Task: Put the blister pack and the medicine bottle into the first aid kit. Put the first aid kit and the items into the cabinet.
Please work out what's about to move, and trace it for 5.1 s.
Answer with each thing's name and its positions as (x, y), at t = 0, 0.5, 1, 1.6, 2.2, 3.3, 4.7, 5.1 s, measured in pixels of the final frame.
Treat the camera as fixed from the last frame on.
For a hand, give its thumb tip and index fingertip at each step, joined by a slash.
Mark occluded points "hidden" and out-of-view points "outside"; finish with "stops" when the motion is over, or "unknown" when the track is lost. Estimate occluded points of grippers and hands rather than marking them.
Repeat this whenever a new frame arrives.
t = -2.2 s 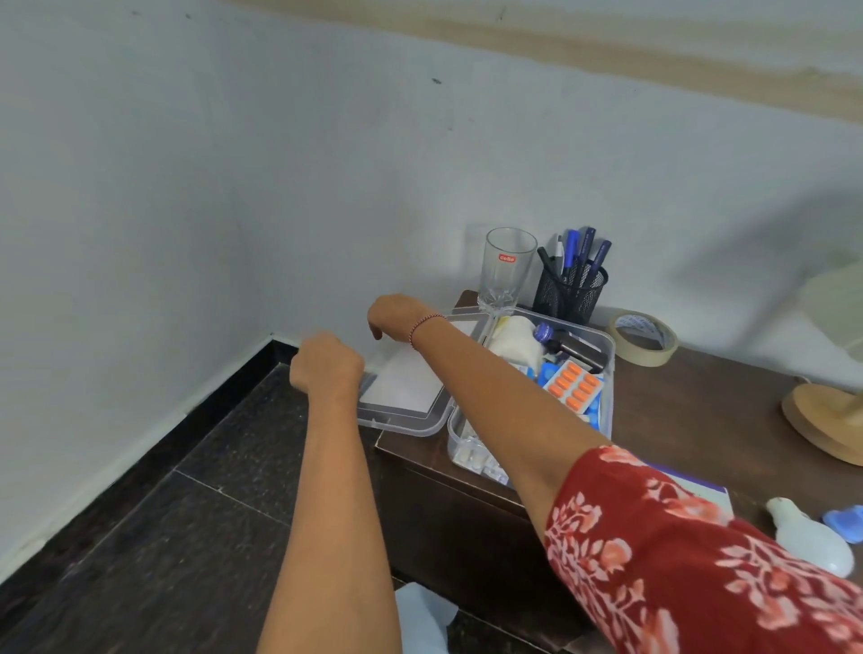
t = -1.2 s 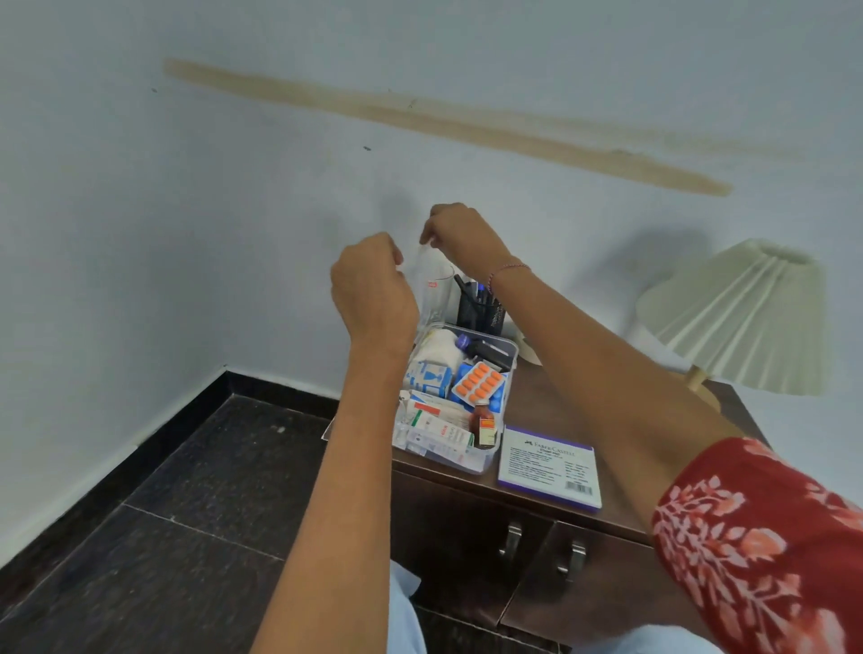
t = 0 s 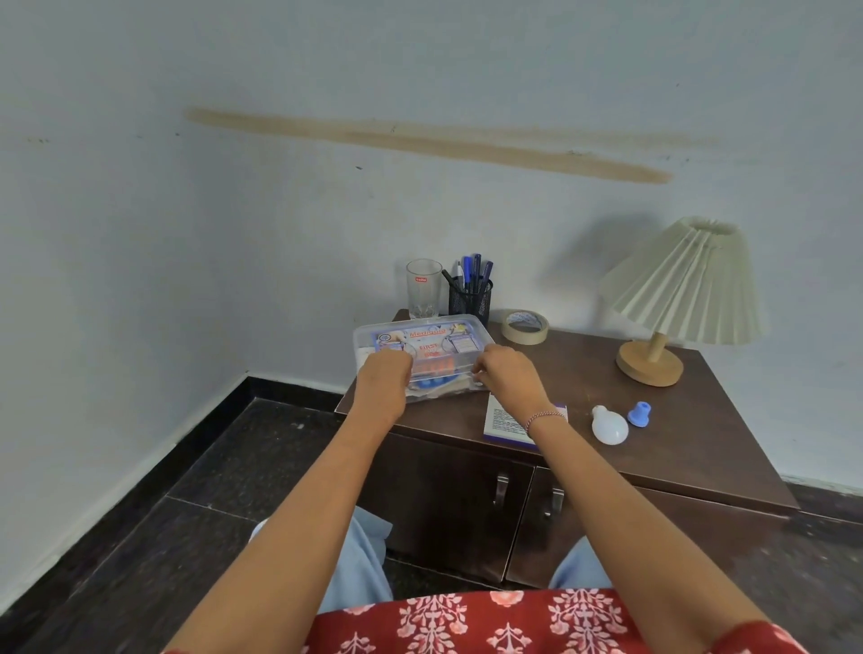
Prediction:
left brown cabinet door: (445, 510) (445, 510) (445, 510) (445, 510) (445, 510) (425, 529) (407, 609) (405, 578)
right brown cabinet door: (587, 533) (587, 533) (587, 533) (587, 533) (587, 533) (630, 551) (664, 637) (665, 606)
left hand: (405, 372)/(402, 362) (400, 383)/(396, 364) (391, 373)/(388, 383) (399, 378)/(394, 358) (394, 376)/(393, 353) (500, 505)/(498, 472) (503, 575)/(478, 563) (464, 648)/(479, 590)
right hand: (475, 373)/(474, 366) (474, 371)/(469, 355) (474, 379)/(467, 355) (475, 376)/(469, 354) (481, 368)/(473, 354) (573, 524)/(573, 501) (559, 604)/(566, 587) outside/(549, 627)

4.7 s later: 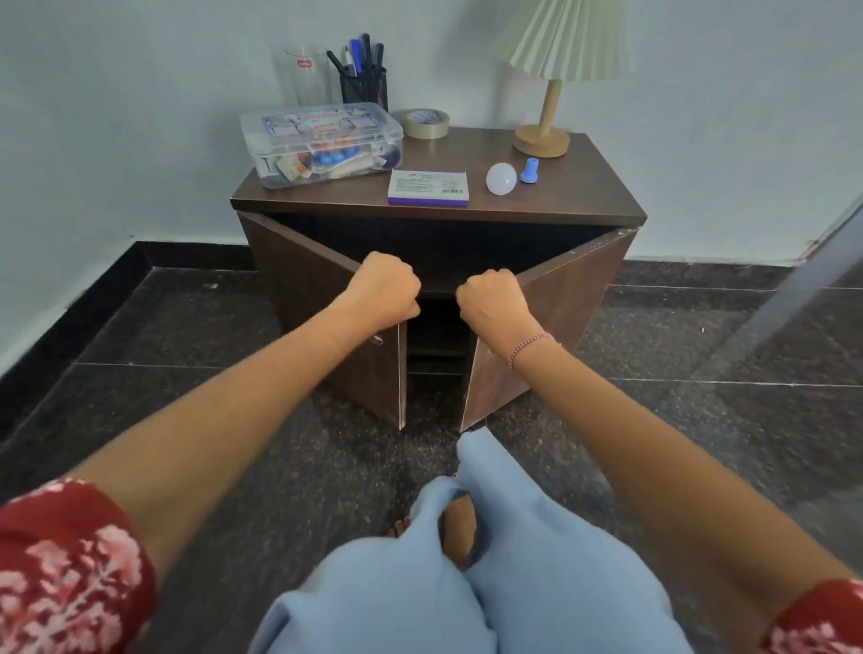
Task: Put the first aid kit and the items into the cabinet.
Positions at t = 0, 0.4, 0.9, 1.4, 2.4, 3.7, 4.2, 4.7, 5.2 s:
clear plastic first aid kit: (322, 143) (322, 143) (322, 143) (322, 143) (322, 143) (322, 143) (322, 136) (287, 154) (256, 179)
left brown cabinet door: (330, 313) (331, 317) (327, 314) (271, 333) (245, 350) (241, 371) stops
right brown cabinet door: (546, 321) (551, 317) (554, 315) (599, 337) (633, 357) (633, 311) stops
left hand: (417, 296)/(396, 295) (396, 376)/(404, 337) (382, 380)/(380, 378) (310, 420)/(314, 401) (239, 431)/(267, 408) (369, 268)/(355, 220) (307, 166)/(287, 129) (283, 212)/(267, 153) (214, 231)/(215, 165)
right hand: (466, 312)/(471, 301) (481, 377)/(465, 358) (480, 397)/(468, 394) (559, 449)/(545, 441) (602, 462)/(592, 452) (392, 291)/(383, 263) (364, 148)/(347, 114) (333, 166)/(317, 139) (320, 205)/(274, 141)

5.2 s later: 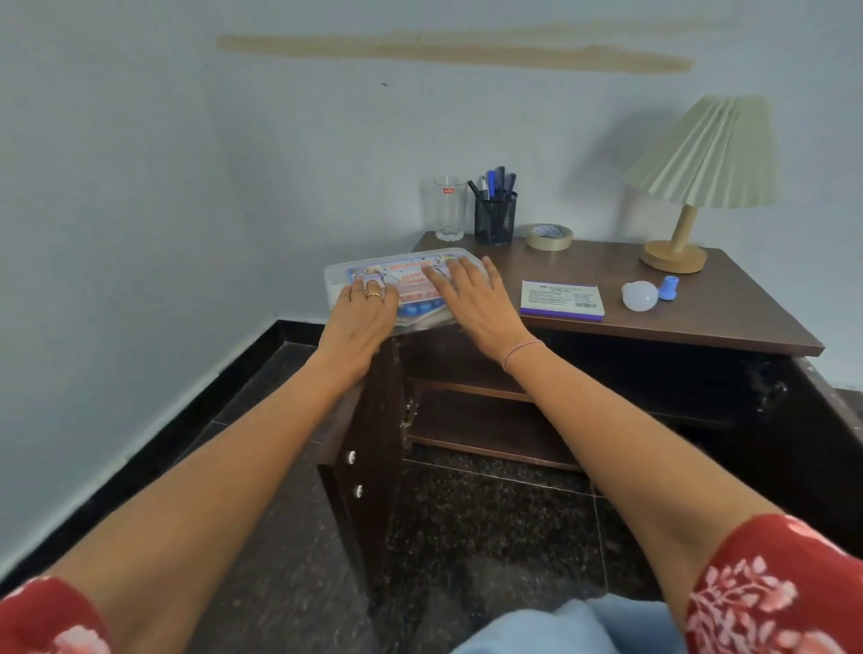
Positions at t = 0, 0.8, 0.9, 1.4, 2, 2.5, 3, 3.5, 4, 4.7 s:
clear plastic first aid kit: (409, 289) (452, 350) (464, 358) (536, 376) (592, 395) (607, 382) (638, 372) (656, 368) (655, 366) (661, 369)
left hand: (370, 332)/(382, 279) (390, 392)/(410, 333) (404, 402)/(425, 338) (480, 422)/(500, 359) (526, 427)/(562, 381) (546, 410)/(580, 372) (582, 390)/(622, 363) (605, 382)/(641, 350) (613, 381)/(642, 344) (617, 268)/(610, 286)
right hand: (460, 313)/(432, 260) (507, 394)/(476, 335) (516, 402)/(486, 339) (588, 418)/(552, 358) (628, 445)/(614, 394) (646, 428)/(628, 384) (680, 423)/(660, 376) (677, 403)/(670, 353) (673, 399)/(667, 346) (630, 315)/(643, 331)

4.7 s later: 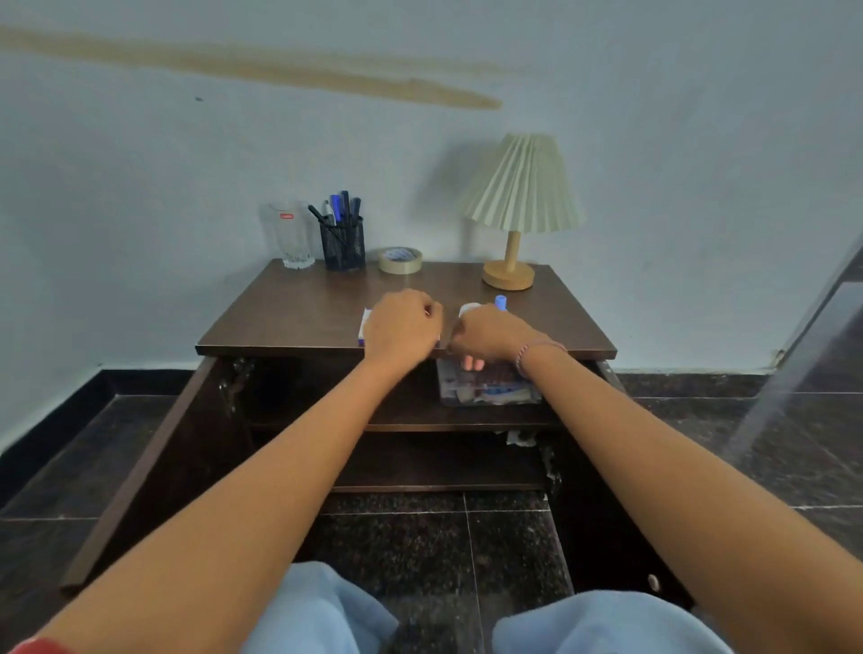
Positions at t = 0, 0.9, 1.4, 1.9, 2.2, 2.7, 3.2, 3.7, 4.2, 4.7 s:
white and purple medicine box: (368, 328) (398, 333) (407, 348) (421, 387) (421, 387) (408, 407) (403, 403) (401, 397) (400, 380) (394, 381)
left hand: (433, 296)/(432, 314) (353, 336)/(348, 324) (367, 358)/(363, 351) (384, 394)/(373, 379) (376, 387)/(370, 373) (380, 418)/(372, 412) (374, 410)/(368, 407) (396, 428)/(392, 401) (403, 418)/(387, 386) (388, 403)/(374, 374)
right hand: (452, 341)/(464, 356) (444, 339)/(437, 332) (445, 362)/(440, 354) (464, 395)/(466, 387) (460, 398)/(461, 390) (440, 406)/(444, 399) (433, 415)/(436, 404) (422, 427)/(415, 396) (403, 411)/(410, 383) (416, 401)/(410, 372)

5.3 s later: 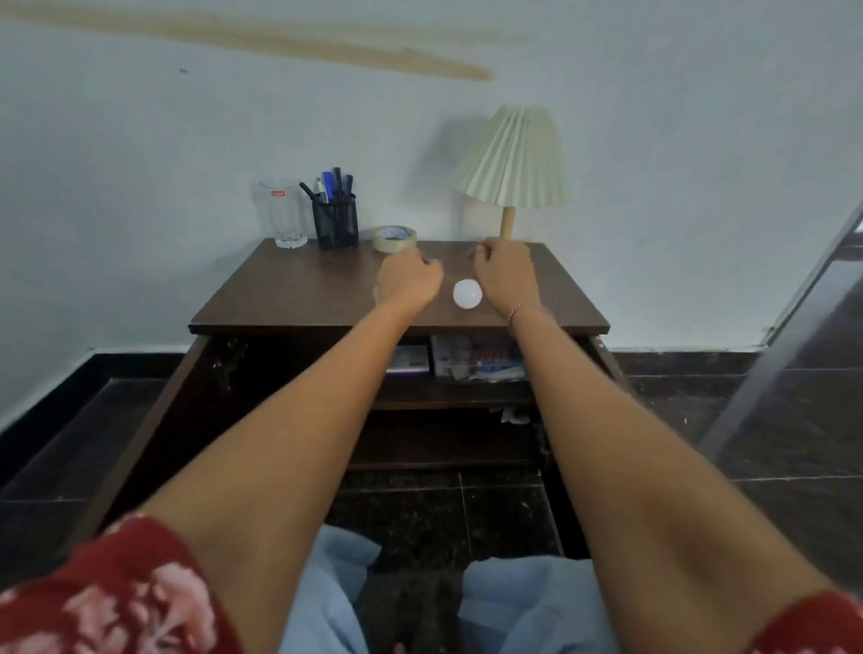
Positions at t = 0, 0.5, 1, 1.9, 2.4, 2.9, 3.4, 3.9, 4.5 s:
white bulb-shaped bottle: (467, 293) (467, 293) (465, 304) (412, 346) (366, 382) (349, 369) (348, 364) stops
left hand: (429, 260)/(428, 275) (450, 279)/(444, 270) (449, 302)/(453, 295) (401, 348)/(398, 346) (354, 374)/(351, 374) (337, 356)/(337, 360) (325, 343)/(339, 354) (316, 340)/(336, 351) (353, 321)/(372, 340)
right hand: (484, 246)/(476, 261) (495, 293)/(492, 284) (477, 308)/(476, 296) (416, 348)/(418, 342) (370, 385)/(377, 373) (358, 381)/(356, 362) (362, 374)/(357, 356) (379, 365)/(379, 353) (406, 338)/(385, 331)

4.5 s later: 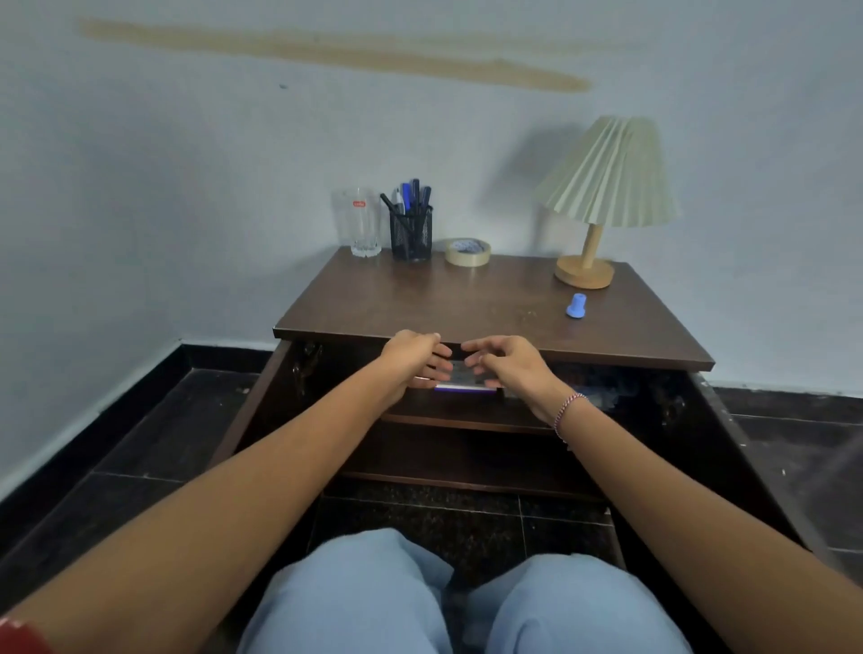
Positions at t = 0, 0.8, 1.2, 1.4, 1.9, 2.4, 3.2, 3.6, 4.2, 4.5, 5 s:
small blue cap: (577, 306) (577, 306) (581, 302) (583, 300) (559, 312) (491, 345) (414, 398) stops
left hand: (433, 336)/(448, 356) (565, 291)/(557, 297) (571, 298)/(574, 304) (581, 307)/(582, 300) (558, 311)/(555, 301) (489, 345)/(484, 336) (414, 395)/(411, 387) (417, 399)/(416, 391) (412, 403)/(409, 387) (406, 399)/(407, 388) (397, 355)/(405, 358)
right hand: (486, 357)/(463, 349) (596, 303)/(594, 298) (588, 311)/(585, 299) (582, 311)/(581, 301) (557, 314)/(561, 304) (489, 347)/(489, 338) (414, 400)/(414, 390) (424, 398)/(424, 389) (429, 404)/(435, 388) (434, 399)/(444, 386) (454, 373)/(446, 363)

